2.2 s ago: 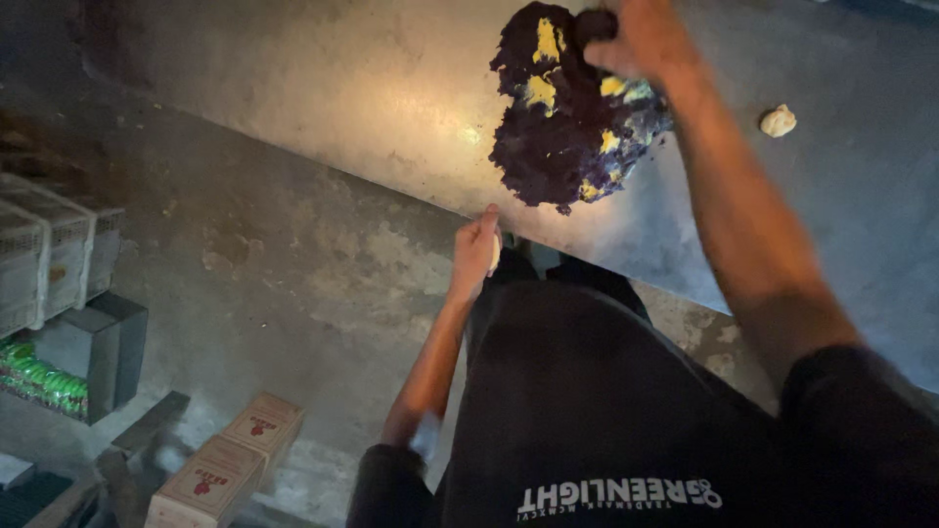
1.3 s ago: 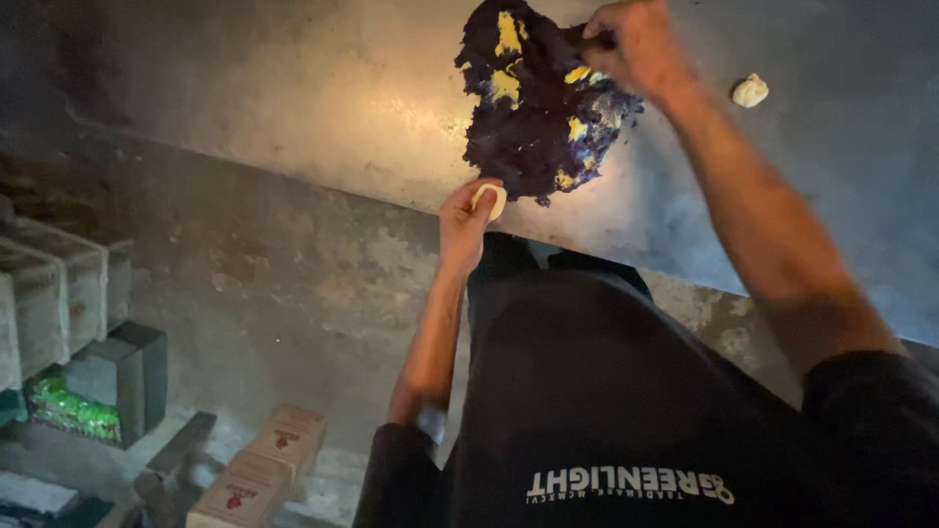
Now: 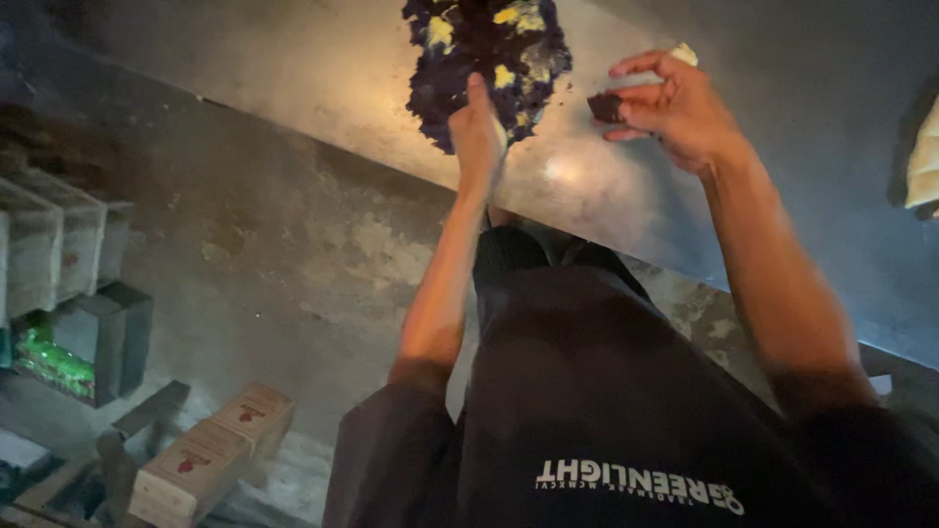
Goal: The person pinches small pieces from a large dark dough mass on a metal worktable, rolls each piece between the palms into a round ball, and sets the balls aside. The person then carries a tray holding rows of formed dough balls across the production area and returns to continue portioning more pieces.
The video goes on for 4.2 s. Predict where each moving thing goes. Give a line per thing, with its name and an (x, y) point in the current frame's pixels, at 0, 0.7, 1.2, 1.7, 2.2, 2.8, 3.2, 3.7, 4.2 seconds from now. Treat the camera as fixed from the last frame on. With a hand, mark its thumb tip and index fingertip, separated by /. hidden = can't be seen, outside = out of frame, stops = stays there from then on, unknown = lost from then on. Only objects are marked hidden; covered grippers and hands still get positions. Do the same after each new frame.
pale dough piece: (497, 141) (676, 125) (647, 176) (653, 174) (640, 168) (839, 284) (834, 284) (807, 275) (800, 269)
pale dough piece: hidden hidden hidden hidden hidden hidden hidden (650, 221) (561, 183)
small dark purple filling lump: (605, 107) (665, 140) (660, 159) (655, 173) hidden hidden hidden hidden hidden
left hand: (477, 76)/(490, 124) (658, 139)/(676, 101) (643, 179)/(651, 156) (649, 169)/(665, 149) (636, 164)/(647, 137) (791, 200)/(803, 186) unknown
right hand: (623, 108)/(619, 72) (675, 134)/(684, 119) (648, 168)/(652, 151) (661, 162)/(661, 151) (636, 169)/(642, 146) (848, 283)/(846, 282) (831, 297)/(833, 282) (821, 278)/(823, 271) (821, 270)/(820, 263)

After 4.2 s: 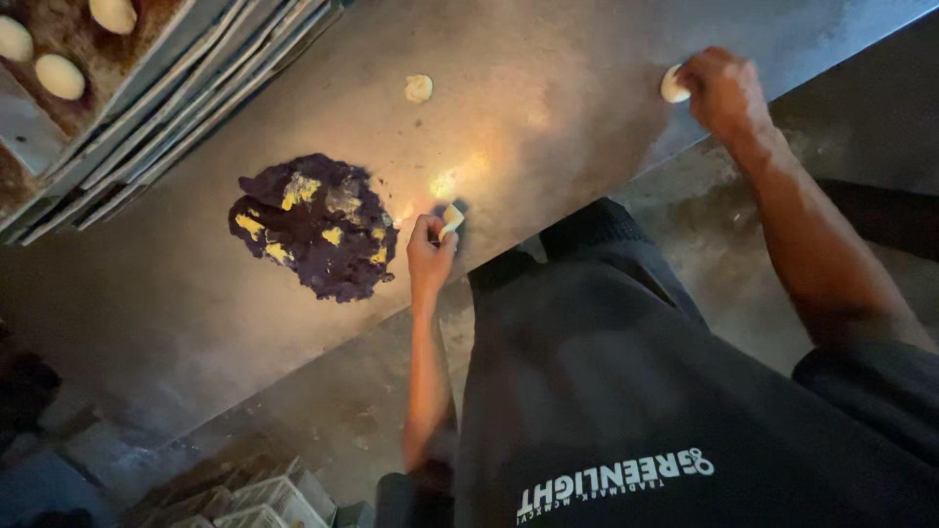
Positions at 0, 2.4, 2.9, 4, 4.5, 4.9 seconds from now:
pale dough piece: (450, 221) (443, 254) (402, 287) (389, 270) (449, 150) (537, 81)
small dark purple filling lump: hidden hidden (357, 163) (362, 172) (465, 134) (538, 91)
left hand: (450, 231)/(441, 230) (404, 227)/(437, 237) (399, 291)/(395, 274) (349, 244)/(383, 269) (436, 142)/(433, 127) (542, 96)/(526, 67)
right hand: (689, 66)/(681, 63) (389, 56)/(390, 36) (348, 178)/(335, 158) (341, 185)/(337, 170) (480, 134)/(459, 123) (553, 85)/(551, 70)

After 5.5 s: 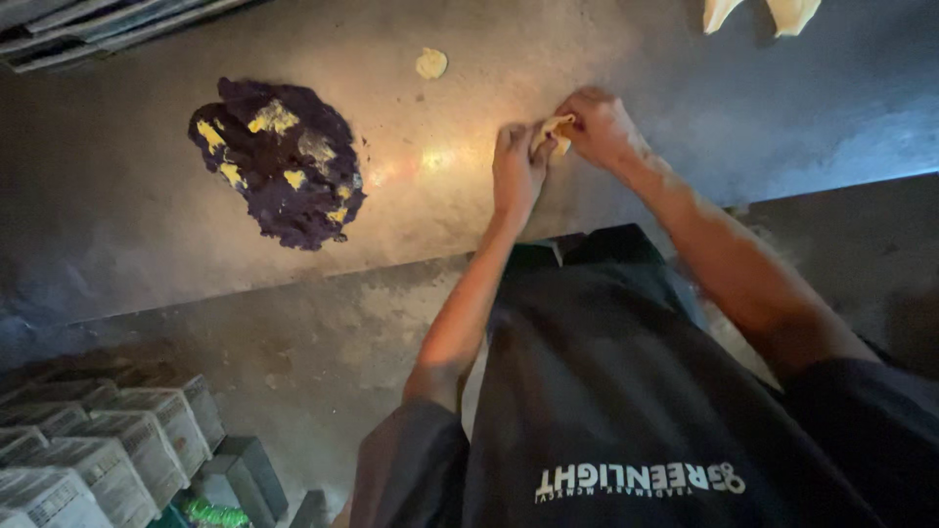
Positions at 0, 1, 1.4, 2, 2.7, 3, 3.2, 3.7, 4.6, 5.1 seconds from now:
pale dough piece: (556, 132) (536, 131) (701, 140) (681, 140) (713, 116) (697, 94) (689, 83) (688, 133) (627, 130) (593, 122)
pale dough piece: hidden hidden hidden (825, 85) (430, 192) (429, 190) (450, 197) (458, 168) stops
left hand: (555, 132)/(551, 105) (543, 117)/(518, 75) (685, 60)/(700, 35) (804, 110)/(823, 87) (413, 189)/(419, 172) (401, 194)/(411, 174) (432, 196)/(426, 166) (627, 143)/(628, 114) (624, 123)/(629, 96) (507, 149)/(512, 127)
right hand: (553, 123)/(551, 111) (542, 130)/(526, 105) (697, 139)/(689, 139) (669, 145)/(662, 127) (746, 46)/(773, 14) (649, 74)/(653, 30) (639, 84)/(657, 51) (688, 136)/(708, 110) (640, 128)/(646, 112) (578, 125)/(578, 115)

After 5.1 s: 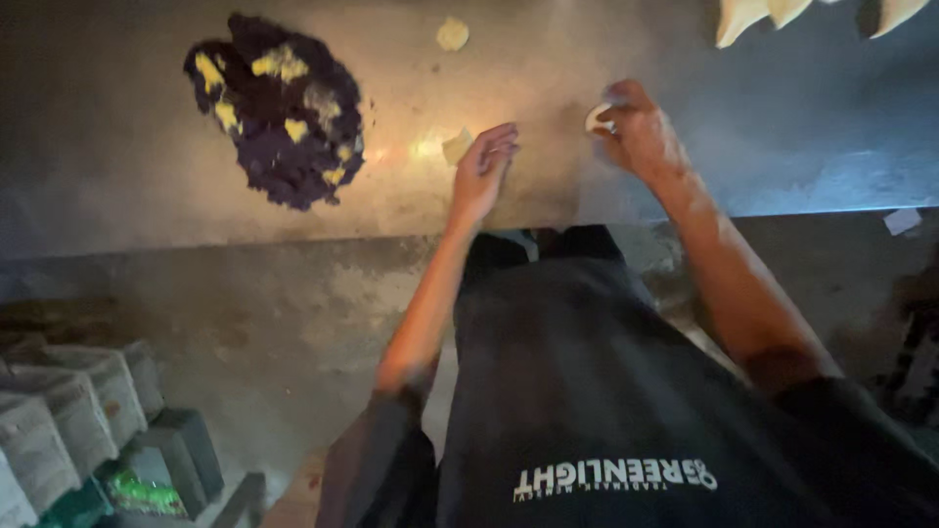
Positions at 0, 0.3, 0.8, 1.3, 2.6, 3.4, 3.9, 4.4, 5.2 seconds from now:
pale dough piece: (458, 147) (458, 147) (458, 147) (458, 147) (439, 160) (399, 201) (314, 229) (309, 191) (562, 88)
small dark purple filling lump: hidden hidden hidden hidden hidden hidden (366, 87) (361, 94) (573, 93)
left hand: (511, 138)/(518, 116) (408, 207)/(415, 193) (373, 197)/(380, 184) (480, 174)/(487, 164) (440, 158)/(448, 133) (385, 159)/(411, 195) (292, 198)/(327, 208) (296, 140)/(311, 186) (562, 101)/(568, 69)
right hand: (584, 123)/(585, 113) (598, 119)/(587, 107) (617, 103)/(610, 98) (630, 59)/(626, 57) unknown

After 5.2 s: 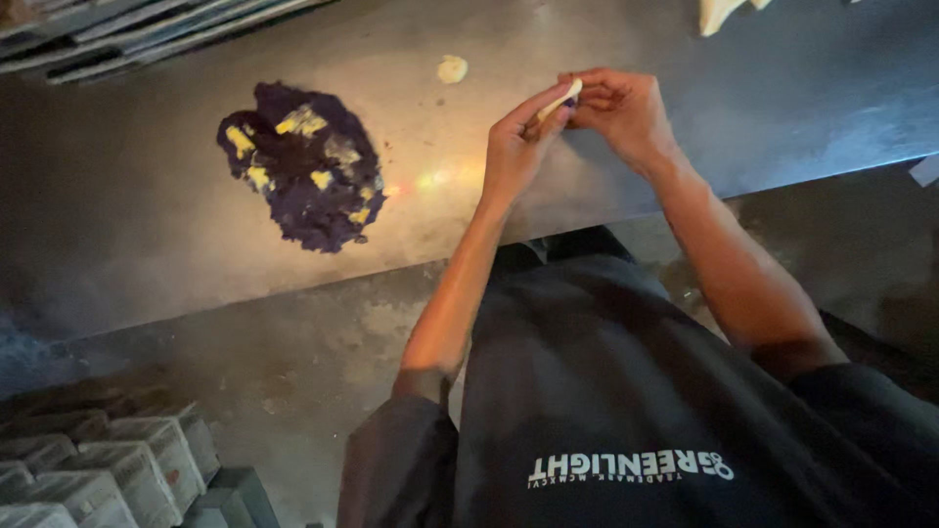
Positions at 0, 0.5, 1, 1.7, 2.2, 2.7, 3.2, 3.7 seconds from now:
pale dough piece: (559, 101) (576, 143) (581, 134) (564, 142) (669, 151) (671, 147) (673, 139) (664, 137)
pale dough piece: hidden hidden hidden hidden hidden hidden (445, 230) (418, 231)
small dark purple filling lump: (569, 104) (575, 120) (580, 133) hidden hidden hidden hidden hidden
left hand: (560, 113)/(561, 83) (572, 153)/(571, 114) (580, 136)/(586, 98) (570, 144)/(549, 78) unknown
right hand: (570, 109)/(569, 83) (574, 127)/(571, 120) (580, 119)/(574, 109) (565, 134)/(558, 119) (670, 158)/(666, 146) (678, 152)/(670, 138) (673, 140)/(660, 126) (665, 137)/(656, 127)

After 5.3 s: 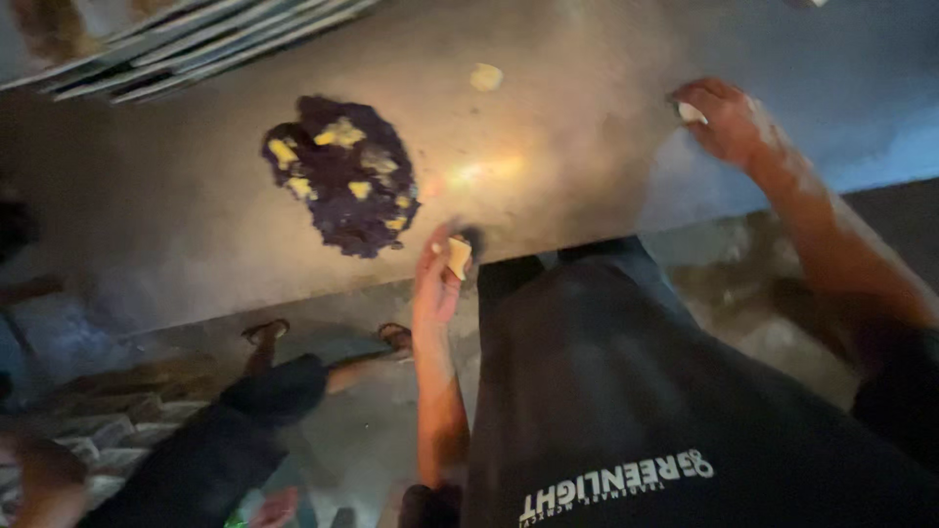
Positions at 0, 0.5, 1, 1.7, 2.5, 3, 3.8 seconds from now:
pale dough piece: (458, 257) (407, 275) (382, 255) (379, 254) (390, 251) (366, 186) (583, 123)
small dark purple filling lump: hidden hidden hidden (416, 140) (421, 159) (454, 208) (596, 135)
left hand: (444, 247)/(444, 229) (390, 261)/(396, 256) (347, 225)/(379, 244) (361, 254)/(374, 240) (371, 243)/(381, 237) (322, 152)/(352, 185) (584, 135)/(587, 108)

